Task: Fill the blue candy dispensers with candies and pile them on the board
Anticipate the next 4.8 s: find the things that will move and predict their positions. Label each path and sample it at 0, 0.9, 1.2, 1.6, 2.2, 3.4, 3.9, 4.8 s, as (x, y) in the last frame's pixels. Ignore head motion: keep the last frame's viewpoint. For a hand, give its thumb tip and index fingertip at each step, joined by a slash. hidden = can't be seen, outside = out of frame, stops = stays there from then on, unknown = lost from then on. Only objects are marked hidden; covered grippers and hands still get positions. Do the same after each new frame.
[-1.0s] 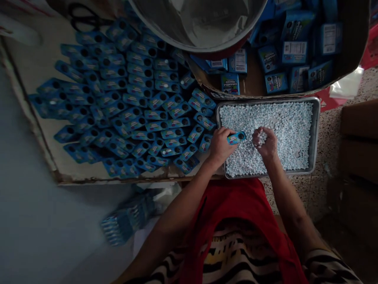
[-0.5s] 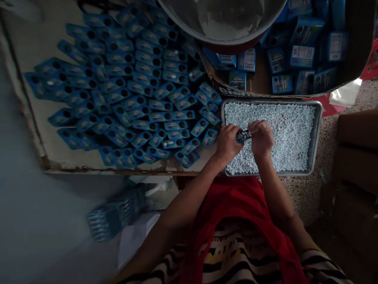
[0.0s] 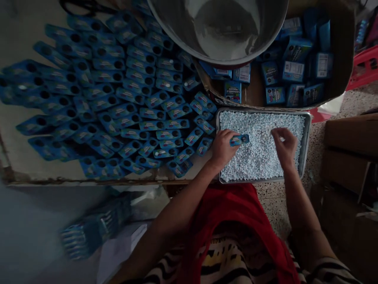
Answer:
blue candy dispenser: (239, 140) (216, 145) (226, 154) (231, 154) (236, 155) (146, 180) (153, 177) (153, 177)
blue candy dispenser: (275, 95) (291, 90) (264, 136) (264, 139) (264, 139) (242, 155) (232, 167) (260, 143)
left hand: (236, 144)/(239, 137) (221, 149)/(217, 140) (229, 159)/(224, 151) (232, 160)/(231, 154) (235, 158)/(238, 154) (155, 179)/(141, 177) (237, 173)/(231, 162) (262, 145)/(258, 140)
right hand: (272, 128)/(272, 131) (269, 109)/(285, 74) (254, 150)/(257, 136) (251, 157)/(250, 149) (246, 157)/(236, 153) (237, 166)/(248, 142) (227, 178)/(235, 158) (274, 144)/(269, 140)

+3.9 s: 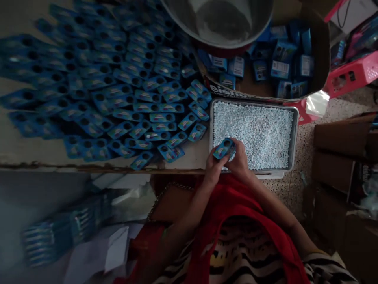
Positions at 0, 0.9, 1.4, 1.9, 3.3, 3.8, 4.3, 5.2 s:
blue candy dispenser: (224, 149) (252, 131) (239, 134) (235, 136) (229, 130) (235, 132) (235, 136) (226, 132)
left hand: (229, 155)/(223, 146) (254, 133)/(250, 130) (233, 138)/(241, 129) (233, 140)/(239, 131) (234, 136)/(233, 126) (232, 137)/(237, 129) (232, 140)/(238, 132) (227, 137)/(229, 128)
right hand: (219, 161)/(227, 141) (265, 134)/(261, 132) (274, 127)/(266, 127) (276, 122)/(264, 124) (236, 140)/(239, 131) (273, 124)/(261, 132) (270, 126)/(258, 134) (239, 128)/(244, 126)

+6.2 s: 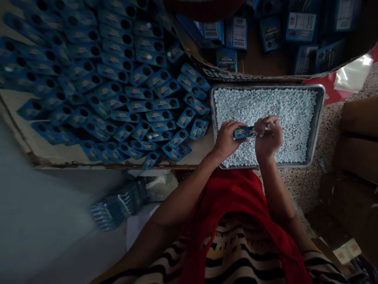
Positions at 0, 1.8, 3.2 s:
blue candy dispenser: (301, 25) (301, 25) (288, 128)
blue candy dispenser: (270, 34) (270, 34) (295, 33)
left hand: (245, 138)/(247, 127) (245, 48)/(238, 21) (294, 34)/(293, 25)
right hand: (274, 118)/(268, 125) (308, 49)/(312, 41) (290, 130)/(297, 126)

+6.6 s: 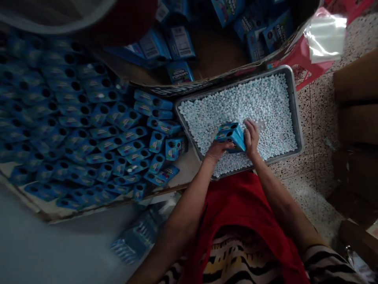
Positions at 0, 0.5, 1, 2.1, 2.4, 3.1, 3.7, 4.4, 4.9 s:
blue candy dispenser: (229, 129) (224, 133) (218, 132) (228, 120) (231, 117) (214, 132) (218, 132) (211, 129) (204, 135)
blue candy dispenser: (226, 137) (226, 145) (220, 143) (226, 129) (228, 126) (216, 144) (219, 142) (213, 140) (208, 144)
left hand: (236, 143)/(233, 136) (235, 153)/(220, 132) (230, 149)/(213, 132) unknown
right hand: (246, 129)/(244, 122) (259, 121)/(254, 120) (246, 118)/(231, 123) (256, 106)/(261, 97) (243, 113)/(241, 107) (242, 120)/(238, 130) (235, 116)/(226, 122) (236, 132)/(230, 137) (215, 114)/(222, 105)

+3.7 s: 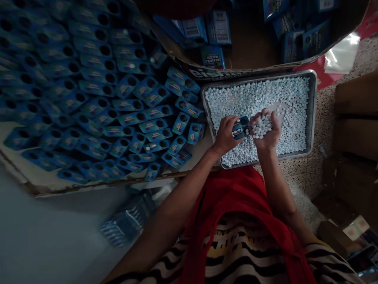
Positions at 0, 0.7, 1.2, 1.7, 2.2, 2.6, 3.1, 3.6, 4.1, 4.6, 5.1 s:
blue candy dispenser: (240, 124) (237, 120) (228, 125) (234, 126) (241, 130) (230, 125) (232, 128) (241, 132) (235, 126) (232, 132) (230, 131)
blue candy dispenser: (240, 133) (238, 130) (231, 134) (236, 136) (241, 140) (232, 134) (235, 138) (242, 141) (238, 135) (235, 141) (240, 138)
left hand: (244, 137)/(241, 118) (239, 131)/(239, 115) (231, 138)/(227, 121) (229, 139)/(233, 123) (234, 140)/(238, 126) (232, 138)/(228, 122) (229, 140)/(230, 124) (235, 142)/(240, 128) (234, 138)/(234, 121) (237, 145)/(229, 128) (235, 135)/(230, 126)
right hand: (274, 110)/(261, 114) (270, 125)/(260, 129) (238, 106)/(244, 99) (265, 115)/(255, 124) (265, 120)/(249, 121) (248, 140)/(254, 126) (266, 113)/(260, 119) (258, 122)/(251, 135) (280, 122)/(269, 130) (243, 132)/(245, 126) (267, 121)/(263, 125)

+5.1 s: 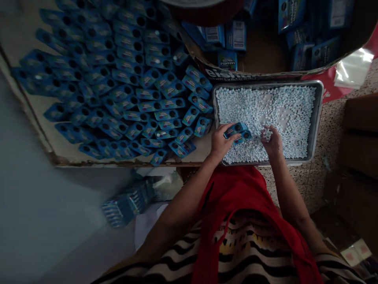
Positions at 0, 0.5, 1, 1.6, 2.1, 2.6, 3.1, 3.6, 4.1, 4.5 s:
blue candy dispenser: (234, 129) (238, 125) (246, 123) (235, 123) (204, 151) (201, 144) stops
blue candy dispenser: (242, 137) (242, 137) (242, 137) (242, 137) (242, 137) (245, 136) (251, 133) (239, 129) (229, 130) (235, 130)
left hand: (238, 134)/(235, 125) (235, 129)/(239, 118) (245, 125)/(249, 118) (234, 126)/(236, 115) (205, 153)/(201, 147) (247, 140)/(244, 131) (252, 135)/(252, 129) (241, 133)/(239, 125) (233, 134)/(229, 124) (236, 136)/(237, 126)
right hand: (270, 124)/(266, 128) (281, 113)/(273, 124) (273, 98)/(260, 118) (275, 120)/(274, 126) (278, 126)/(280, 135) (273, 117)/(271, 125) (263, 120)/(258, 128) (265, 128)/(264, 121) (254, 118)/(256, 121) (247, 110)/(247, 125)

